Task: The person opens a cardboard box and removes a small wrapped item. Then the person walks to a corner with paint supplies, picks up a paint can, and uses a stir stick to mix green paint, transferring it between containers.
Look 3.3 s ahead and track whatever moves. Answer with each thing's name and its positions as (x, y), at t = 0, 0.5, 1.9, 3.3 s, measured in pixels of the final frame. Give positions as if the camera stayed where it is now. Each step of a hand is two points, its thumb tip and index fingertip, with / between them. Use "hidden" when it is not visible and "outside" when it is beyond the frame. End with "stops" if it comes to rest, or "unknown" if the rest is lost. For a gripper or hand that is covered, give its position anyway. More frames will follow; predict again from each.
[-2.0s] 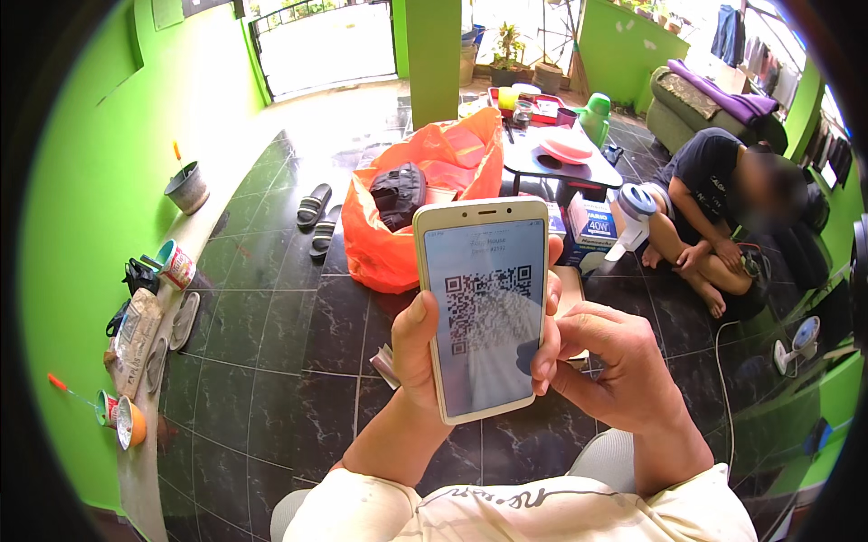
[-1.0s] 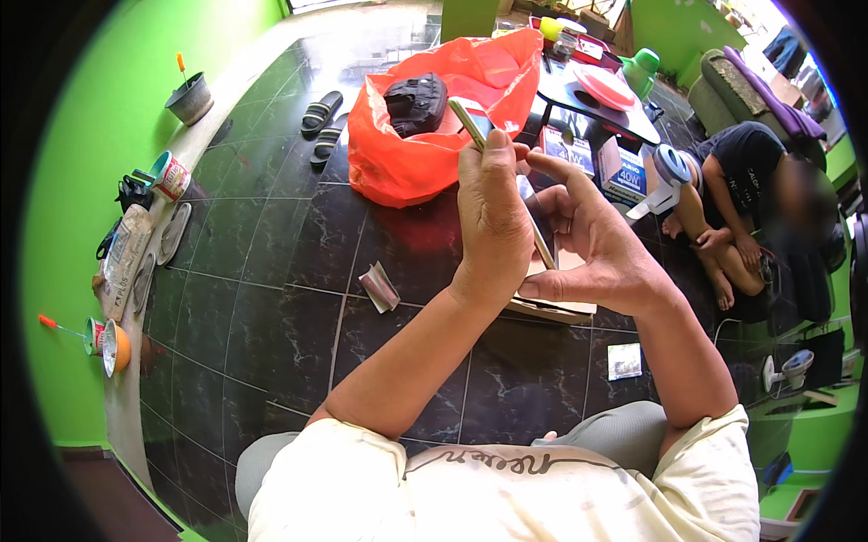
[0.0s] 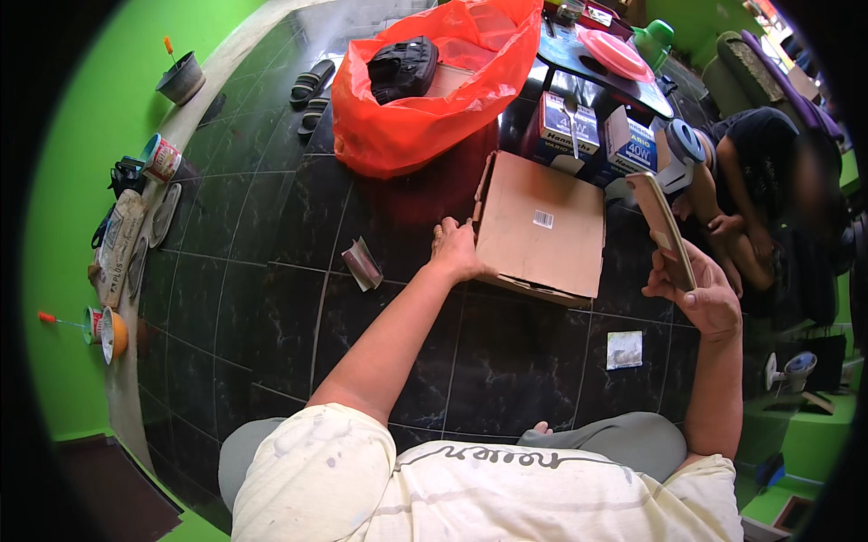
white and gold smartphone: (662, 230) (631, 273) hidden hidden
flat brown cardboard box: (540, 228) (537, 230) (541, 203) (546, 218)
left hand: (493, 277)/(465, 226) (494, 278)/(468, 259) (530, 219)/(501, 208) (488, 250)/(484, 234)
right hand: (688, 304)/(656, 236) (667, 336)/(633, 267) (537, 250)/(562, 218) (615, 357)/(653, 341)

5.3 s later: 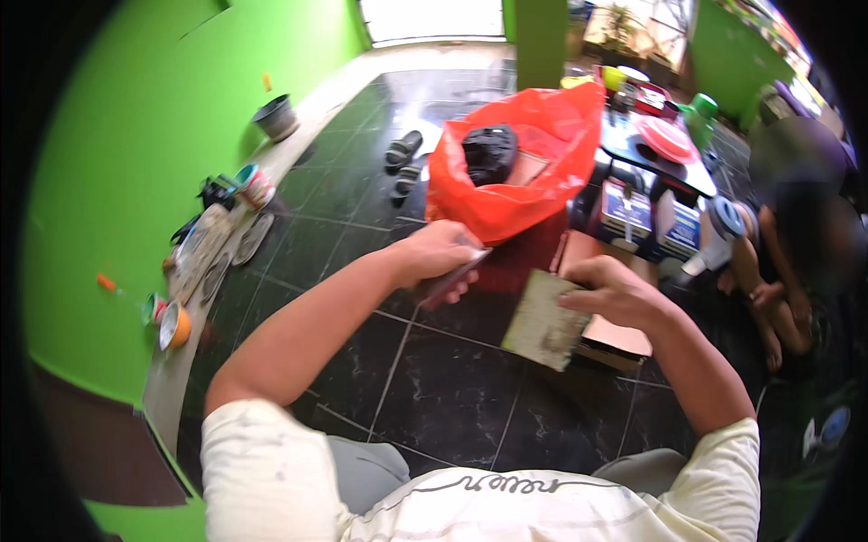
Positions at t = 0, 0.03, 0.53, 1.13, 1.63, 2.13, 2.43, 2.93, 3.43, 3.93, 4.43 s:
paint-stained rectangular scraper: (548, 320) (545, 322) (489, 386) (431, 395) (377, 298) (357, 273) (358, 278) (370, 322) (410, 440) outside hidden
folded reddish sandpaper: (452, 279) (447, 282) (420, 376) (374, 423) (354, 342) (340, 301) (343, 300) (348, 354) (383, 485) outside hidden
left hand: (470, 252)/(477, 249) (464, 254)/(471, 253) (446, 375)/(426, 347) (430, 419)/(433, 374) (374, 319)/(378, 302) (356, 298)/(363, 286) (358, 303)/(365, 296) (388, 347)/(398, 343) (424, 452)/(421, 439) outside/(476, 516) (81, 444)/(146, 430)
right hand: (564, 307)/(566, 302) (554, 310)/(557, 303) (466, 370)/(467, 364) (423, 380)/(416, 373) (489, 377)/(496, 363) (570, 417)/(590, 363) (567, 418)/(588, 363) (571, 420)/(592, 364) (548, 431)/(567, 382) outside/(506, 540) outside

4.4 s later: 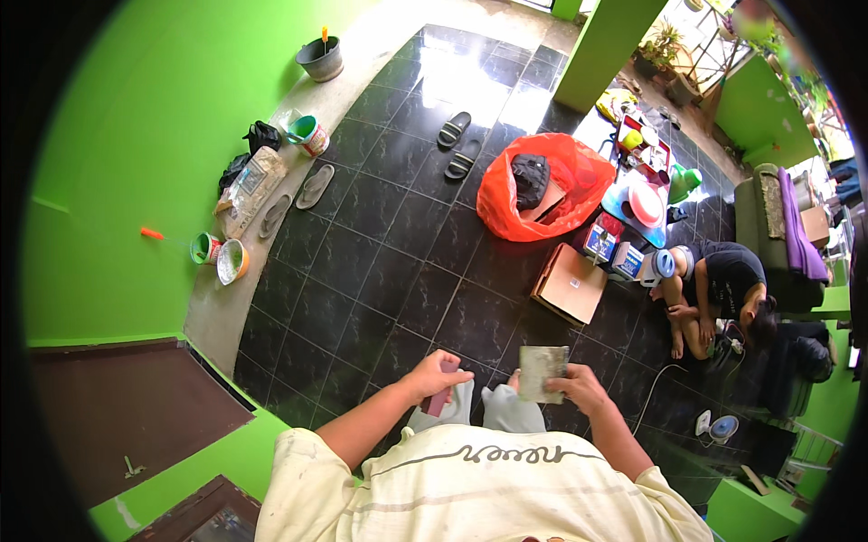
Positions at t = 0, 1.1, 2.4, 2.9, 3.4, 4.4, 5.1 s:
paint-stained rectangular scraper: (542, 374) (570, 352) (442, 155) (417, 240) (454, 214) (484, 235) (436, 219)
left hand: (472, 376)/(460, 364) (399, 475)/(406, 458) (409, 370)/(401, 368) (369, 360)/(359, 360) (393, 403)/(391, 392) (363, 445)/(370, 432) (372, 452)/(377, 438)
right hand: (548, 385)/(545, 379) (578, 363)/(578, 359) (449, 158)/(446, 156) (438, 228)/(438, 222) (473, 227)/(477, 220) (502, 244)/(503, 234) (453, 227)/(458, 220)

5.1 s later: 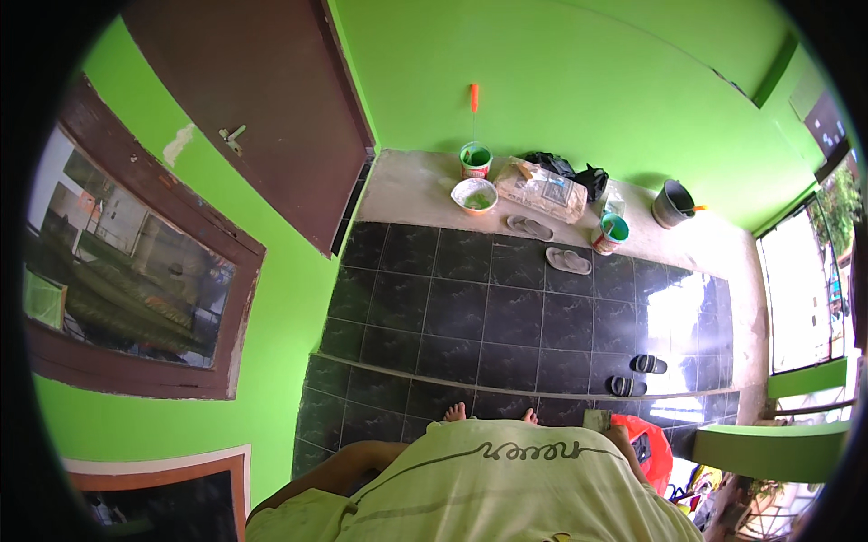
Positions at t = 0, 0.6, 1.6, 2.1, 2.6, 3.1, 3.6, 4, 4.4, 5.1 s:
paint-stained rectangular scraper: (597, 421) (597, 457) (584, 456) (584, 465) (583, 465) (576, 464) (567, 471) (553, 492) (542, 505) (523, 534)
left hand: (421, 479)/(432, 475) (415, 420)/(418, 412) (396, 424)/(389, 420) (401, 424)/(395, 420) (401, 423)/(394, 419) (401, 423)/(395, 418) (408, 416)/(402, 410) (415, 410)/(415, 401) (419, 408)/(420, 399) (406, 427)/(408, 419)
right hand: (595, 439)/(601, 439) (592, 470)/(596, 469) (580, 469)/(587, 467) (577, 476)/(583, 477) (576, 476)/(583, 476) (572, 476)/(579, 475) (566, 484)/(569, 485) (551, 500)/(553, 500) (540, 514)/(541, 515) outside/(521, 540)

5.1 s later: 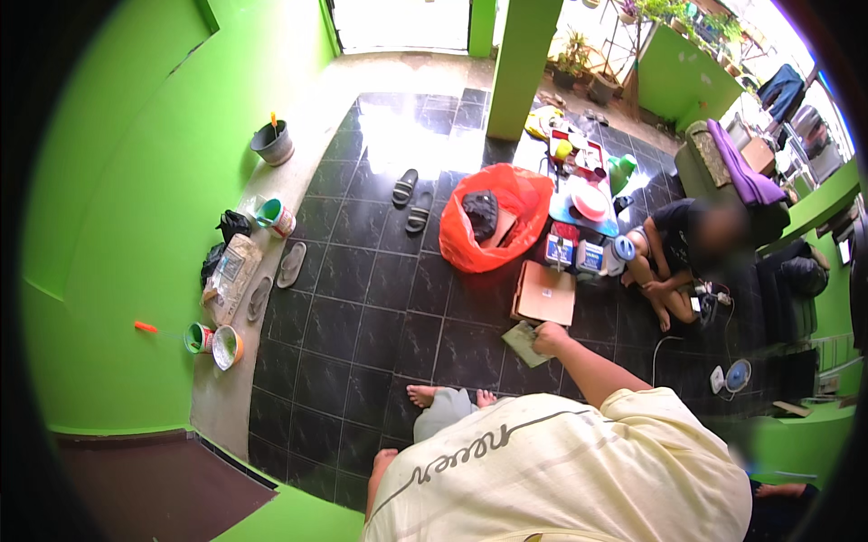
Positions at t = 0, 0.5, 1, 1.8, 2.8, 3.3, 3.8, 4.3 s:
paint-stained rectangular scraper: (526, 344) (613, 408) (522, 361) (530, 317) (446, 266) (406, 242) (426, 172) (333, 191)
folded reddish sandpaper: hidden hidden hidden (314, 393) (277, 337) (261, 370) (279, 281) hidden
left hand: (401, 456)/(395, 453) (399, 466)/(392, 462) (346, 470)/(342, 464) (324, 364)/(322, 362) (287, 319)/(289, 318) (267, 350)/(267, 355) (278, 262)/(281, 266) (267, 271)/(269, 277)
right hand: (539, 346)/(537, 345) (612, 418)/(620, 414) (525, 368)/(530, 364) (535, 320)/(539, 318) (449, 333)/(453, 330) (408, 244)/(410, 244) (428, 172)/(429, 173) (338, 186)/(341, 186)

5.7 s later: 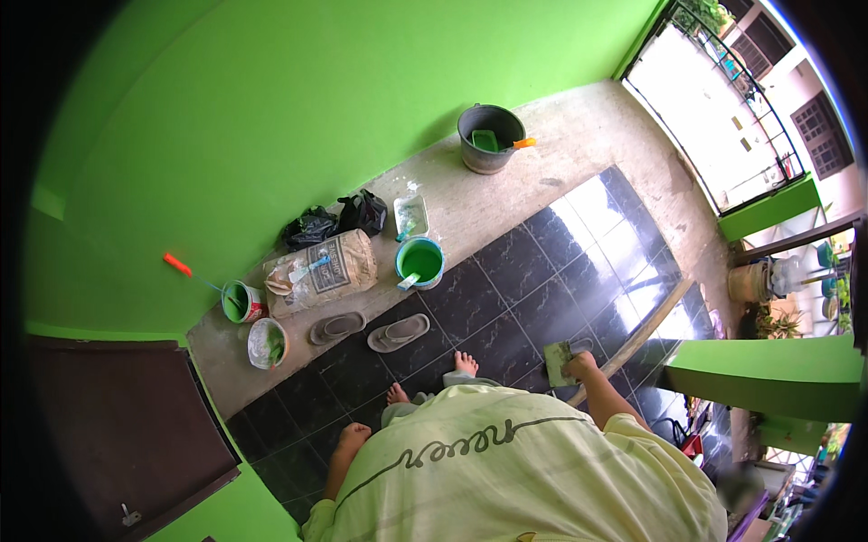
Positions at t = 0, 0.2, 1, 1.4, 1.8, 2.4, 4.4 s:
paint-stained rectangular scraper: (559, 363) (561, 364) (568, 338) (561, 338) (558, 349) (557, 367) (511, 438)
left hand: (368, 429)/(370, 428) (364, 425)/(365, 425) (393, 426)/(389, 423) (383, 431)/(379, 427) (377, 432)/(373, 428) (373, 428)/(369, 423) (325, 428)/(322, 422)
right hand: (562, 372)/(567, 366) (565, 371)/(569, 367) (572, 354)/(576, 351) (566, 353)/(571, 349) (562, 357)/(567, 354) (563, 374)/(567, 370) (515, 449)/(517, 448)

